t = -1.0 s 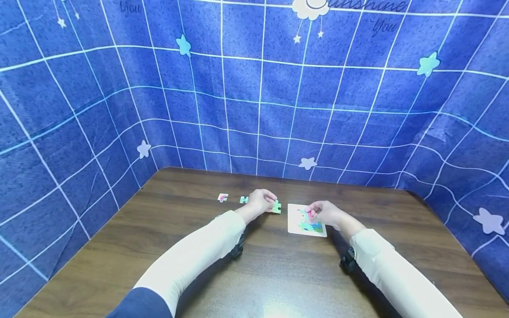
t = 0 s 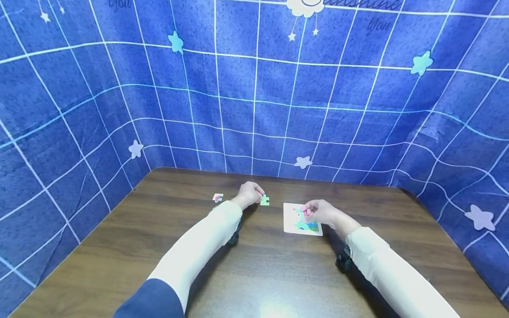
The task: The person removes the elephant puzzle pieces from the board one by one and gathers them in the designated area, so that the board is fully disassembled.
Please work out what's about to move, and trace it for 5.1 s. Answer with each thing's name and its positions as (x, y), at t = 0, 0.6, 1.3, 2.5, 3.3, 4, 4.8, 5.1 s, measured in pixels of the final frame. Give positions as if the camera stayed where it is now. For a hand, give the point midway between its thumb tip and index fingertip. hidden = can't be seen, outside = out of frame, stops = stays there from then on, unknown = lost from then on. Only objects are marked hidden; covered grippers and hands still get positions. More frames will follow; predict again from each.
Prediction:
left hand: (256, 198) (256, 198) (256, 197) (281, 202) (285, 207) (285, 206) (284, 201) (284, 200)

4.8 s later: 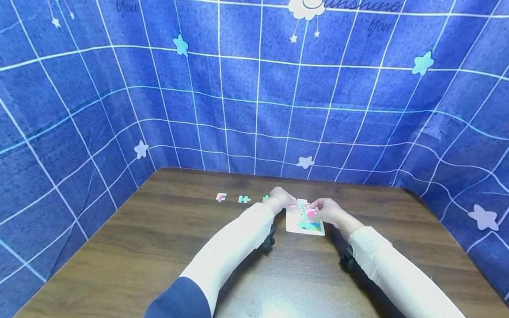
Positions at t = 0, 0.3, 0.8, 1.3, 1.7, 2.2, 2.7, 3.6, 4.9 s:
white, teal and pink puzzle piece: (301, 204) (301, 200) (298, 198) (295, 197) (289, 196) (275, 199) (260, 200) (230, 209) (216, 211)
left hand: (286, 201) (286, 199) (284, 197) (282, 196) (276, 196) (263, 198) (246, 198) (218, 208) (204, 208)

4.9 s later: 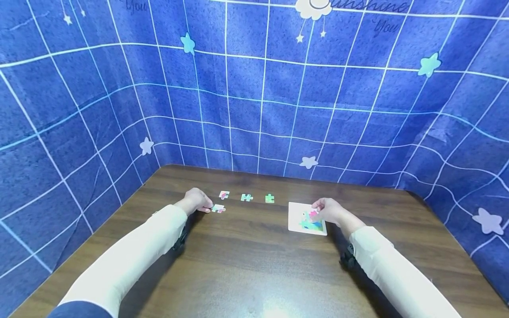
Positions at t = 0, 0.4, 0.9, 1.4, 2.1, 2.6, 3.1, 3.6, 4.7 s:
left hand: (207, 206) (208, 196) (213, 197) (231, 198) (262, 205) (279, 211) (292, 214) (293, 214) (295, 210)

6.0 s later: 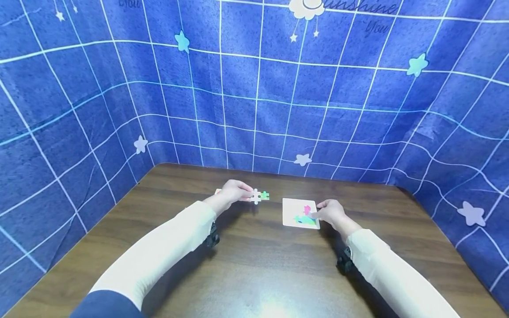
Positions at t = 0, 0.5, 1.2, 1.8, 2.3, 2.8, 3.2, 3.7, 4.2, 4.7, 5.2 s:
pale teal cross-shaped puzzle piece: (255, 196) (242, 195) (237, 204) stops
left hand: (248, 194) (234, 193) (229, 200) (229, 203) (228, 204) (228, 205) (228, 205) (229, 205) (229, 202) (238, 201) (265, 211)

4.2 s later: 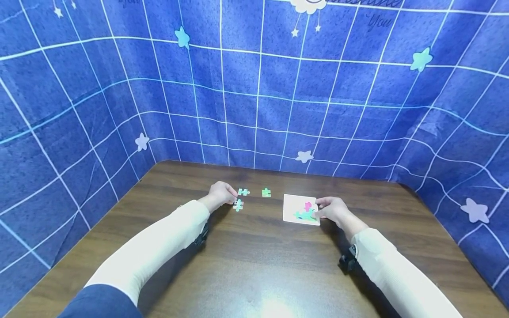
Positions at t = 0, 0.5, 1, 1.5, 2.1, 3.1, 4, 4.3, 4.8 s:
teal puzzle piece: (301, 215) (301, 215) (301, 215) (301, 215) (301, 215) (304, 215) (295, 207) (285, 205) (274, 207)
left hand: (231, 199) (240, 198) (266, 208) (284, 214) (289, 213) (293, 213) (283, 204) (275, 202) (263, 204)

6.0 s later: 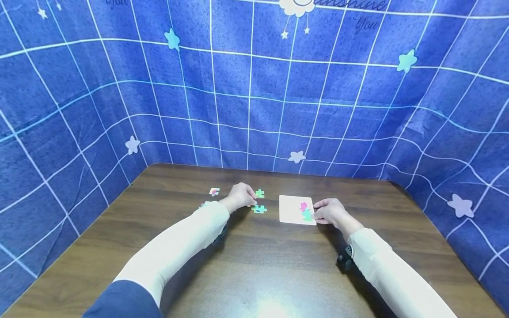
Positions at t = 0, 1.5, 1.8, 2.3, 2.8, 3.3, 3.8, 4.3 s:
left hand: (251, 203) (287, 206) (290, 204) (294, 203) stops

